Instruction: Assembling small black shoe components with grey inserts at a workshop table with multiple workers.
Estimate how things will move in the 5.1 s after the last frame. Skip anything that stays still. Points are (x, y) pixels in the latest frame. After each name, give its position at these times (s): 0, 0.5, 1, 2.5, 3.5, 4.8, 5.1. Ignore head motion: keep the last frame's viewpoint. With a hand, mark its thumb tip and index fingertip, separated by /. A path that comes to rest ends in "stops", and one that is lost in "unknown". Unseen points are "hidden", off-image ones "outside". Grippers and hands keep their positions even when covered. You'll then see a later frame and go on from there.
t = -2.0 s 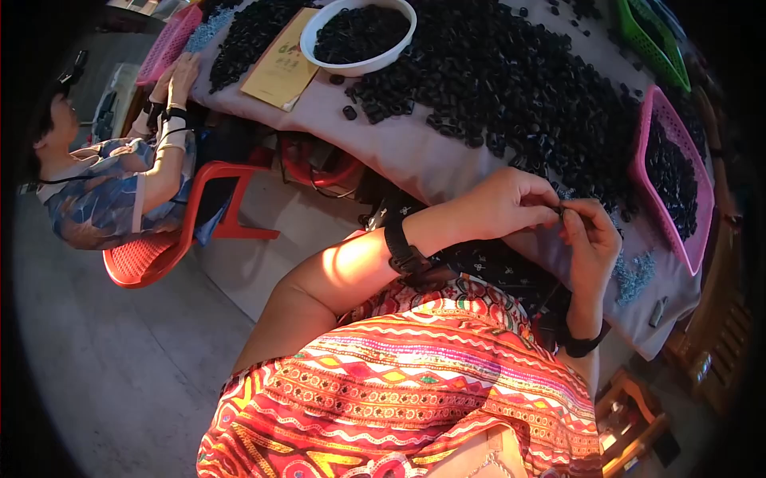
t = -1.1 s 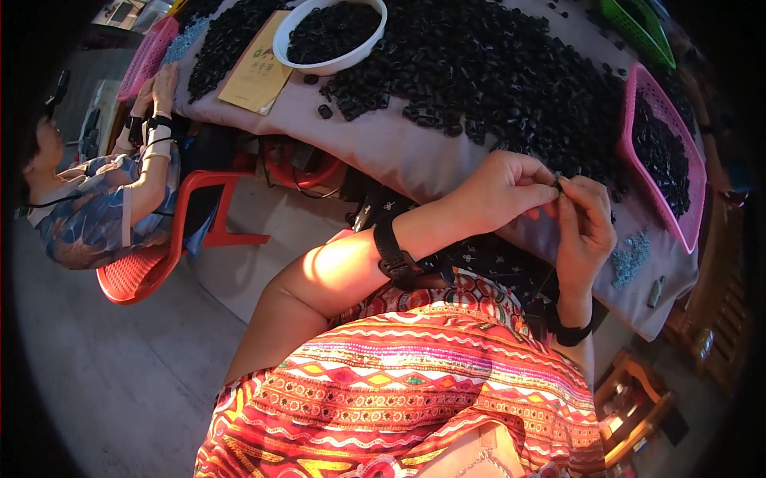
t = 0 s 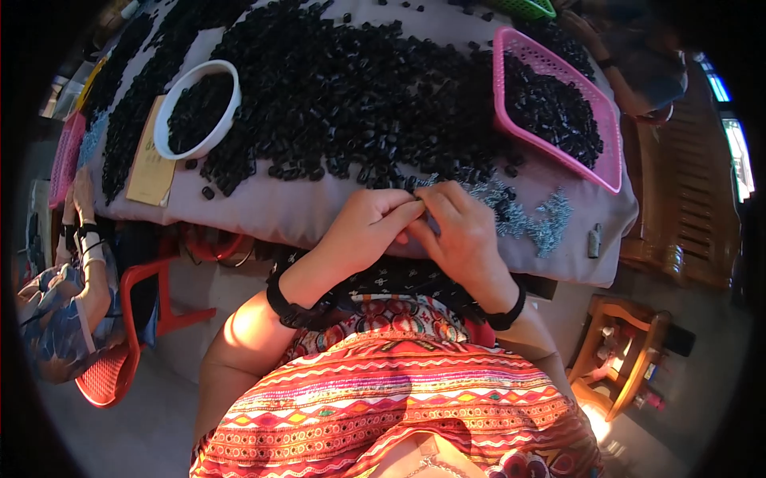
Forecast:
small black plastic component: hidden hidden (386, 185) (418, 207) (404, 207) stops
left hand: (420, 206)/(421, 218) (364, 170)/(368, 170) (380, 193)/(386, 175) (420, 216)/(419, 202) (405, 217)/(406, 205) stops
right hand: (412, 223)/(419, 191) (529, 135)/(548, 108) (481, 181)/(484, 173) (435, 206)/(435, 194) (427, 165)/(424, 157) (420, 189)/(421, 178) (417, 202)/(407, 186)

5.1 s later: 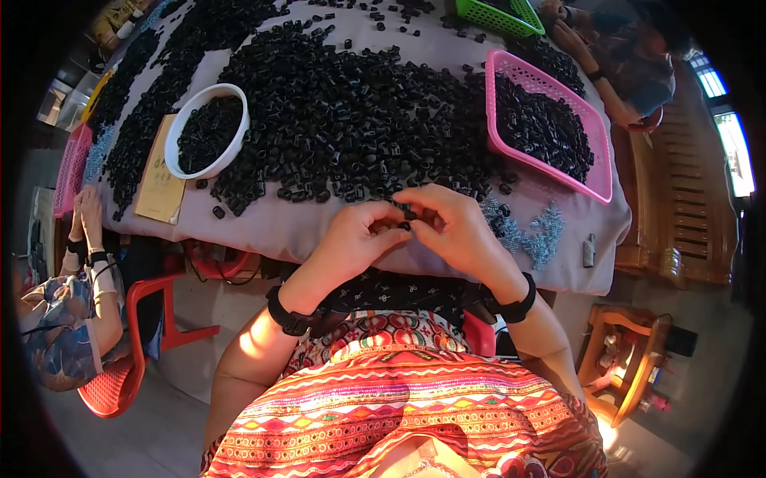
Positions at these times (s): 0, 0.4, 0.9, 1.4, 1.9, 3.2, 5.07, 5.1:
small black plastic component: (405, 226) (409, 226) (405, 220) (414, 223) (411, 222) (415, 215) hidden hidden
left hand: (403, 235)/(402, 223) (410, 236)/(407, 225) (408, 230)/(410, 218) (411, 234)/(412, 220) (411, 232)/(414, 219) (410, 224)/(412, 222) (376, 205)/(379, 187) (376, 205)/(379, 187)
right hand: (416, 221)/(407, 207) (422, 221)/(412, 207) (411, 225)/(417, 213) (424, 217)/(418, 205) (426, 222)/(421, 210) (413, 235)/(412, 201) (528, 144)/(539, 125) (530, 144)/(542, 123)

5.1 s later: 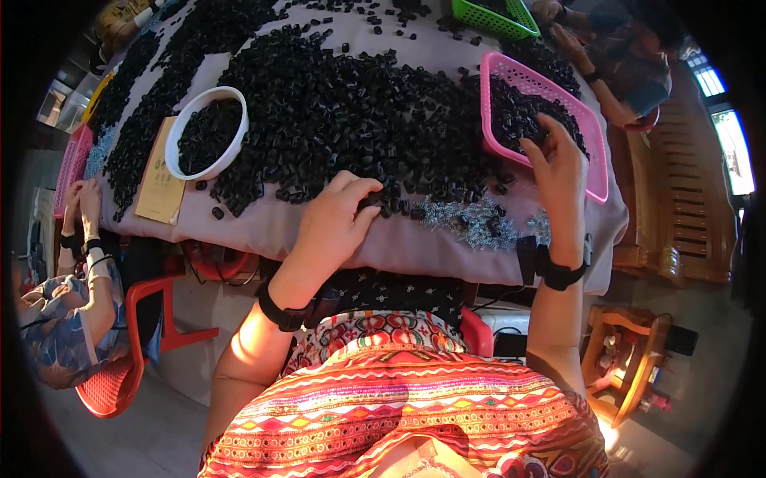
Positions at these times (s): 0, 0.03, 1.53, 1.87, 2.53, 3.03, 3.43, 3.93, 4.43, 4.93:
small black plastic component: hidden hidden (373, 195) (377, 197) (409, 225) (412, 245) (391, 225) (367, 206) (367, 208) (376, 210)
left hand: (373, 206)/(376, 188) (373, 205)/(376, 188) (372, 203)/(371, 189) (377, 203)/(378, 189) (402, 234)/(415, 206) (407, 251)/(415, 239) (388, 235)/(393, 219) (366, 215)/(364, 202) (363, 217)/(363, 203) (374, 218)/(372, 205)
right hand: (523, 144)/(535, 125) (526, 144)/(537, 123) (442, 237)/(436, 229) (436, 238)/(431, 227) (425, 231)/(419, 194) (421, 248)/(420, 213) (418, 215)/(418, 203) (406, 203)/(402, 195) (396, 202)/(392, 196) (403, 208)/(403, 195)

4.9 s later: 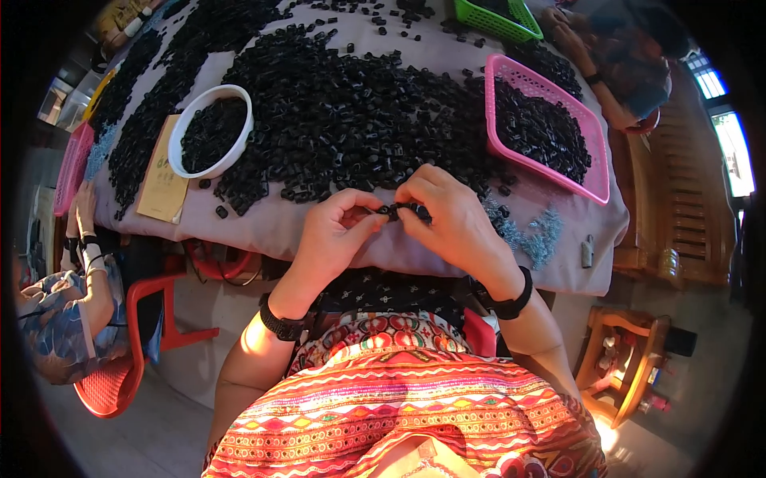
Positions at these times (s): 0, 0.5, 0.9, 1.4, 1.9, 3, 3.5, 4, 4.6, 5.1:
small black plastic component: (382, 210) (401, 221) (405, 211) (399, 208) (409, 212) (411, 214) hidden hidden hidden hidden
left hand: (380, 219)/(378, 205) (396, 229)/(396, 215) (401, 220)/(402, 213) (398, 214)/(398, 209) (406, 218)/(415, 224) (411, 222)/(414, 235) (402, 221)/(402, 235) (369, 213)/(371, 196) (373, 207)/(370, 199) (377, 205)/(378, 193)
right hand: (409, 208)/(409, 196) (414, 220)/(415, 210) (416, 218)/(412, 205) (397, 228)/(401, 200) (401, 234)/(410, 210) (409, 238)/(412, 210) (429, 225)/(440, 206) (527, 146)/(547, 113) (436, 233)/(430, 229) (439, 209)/(441, 204)

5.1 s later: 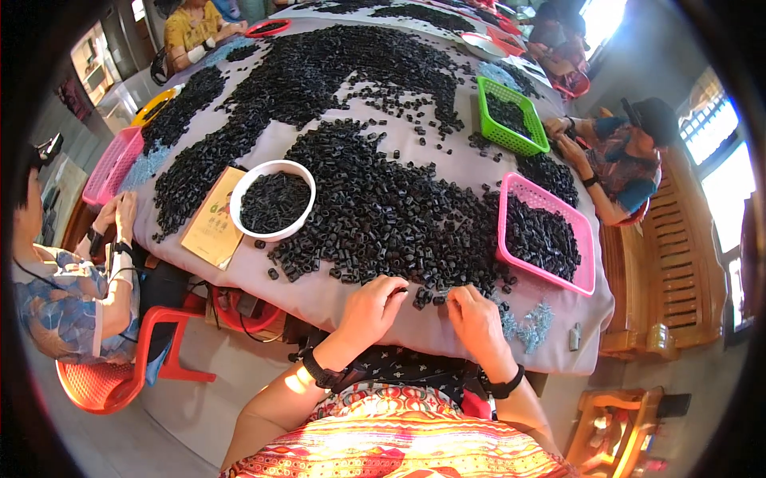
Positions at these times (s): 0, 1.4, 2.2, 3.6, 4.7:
small black plastic component: (403, 288) (432, 301) (432, 301) (410, 301) (410, 306)
left hand: (403, 295)/(405, 285) (434, 312)/(430, 294) (427, 306)/(430, 293) (407, 306)/(407, 299) (411, 310)/(408, 305)
right hand: (451, 302)/(453, 298) (455, 300)/(456, 289) (441, 312)/(441, 296) (426, 287)/(421, 275) (420, 286)/(415, 275)

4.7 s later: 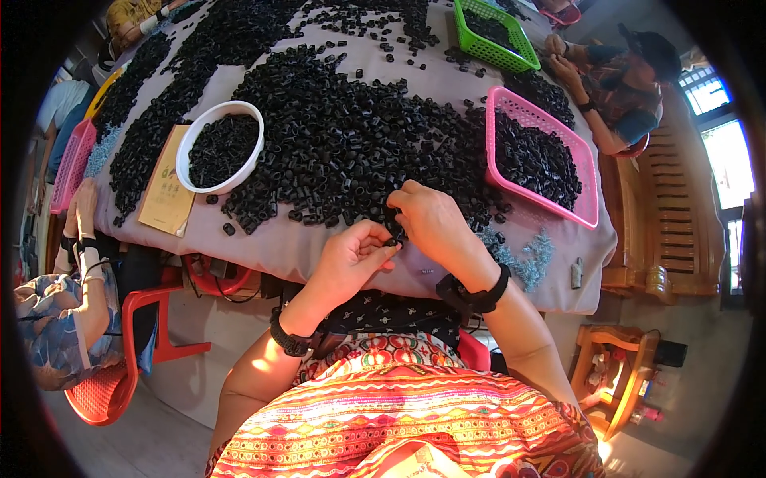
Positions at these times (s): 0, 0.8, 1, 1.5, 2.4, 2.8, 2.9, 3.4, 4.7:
small black plastic component: (391, 243) (394, 243) (393, 243) (396, 243) (401, 241) (404, 233) (403, 233) (405, 244) hidden
left hand: (393, 248)/(389, 242) (392, 249)/(389, 241) (393, 249)/(390, 242) (396, 250)/(392, 243) (397, 248)/(401, 240) (398, 239)/(400, 232) (400, 239)/(401, 233) (405, 248)/(407, 264) (388, 234)/(392, 221)
right hand: (402, 218)/(395, 205) (405, 221)/(399, 212) (400, 226)/(398, 216) (413, 243)/(401, 231) (414, 242)/(398, 217) (400, 254)/(404, 223) (395, 252)/(405, 228) (399, 260)/(414, 249) (434, 266)/(436, 258)

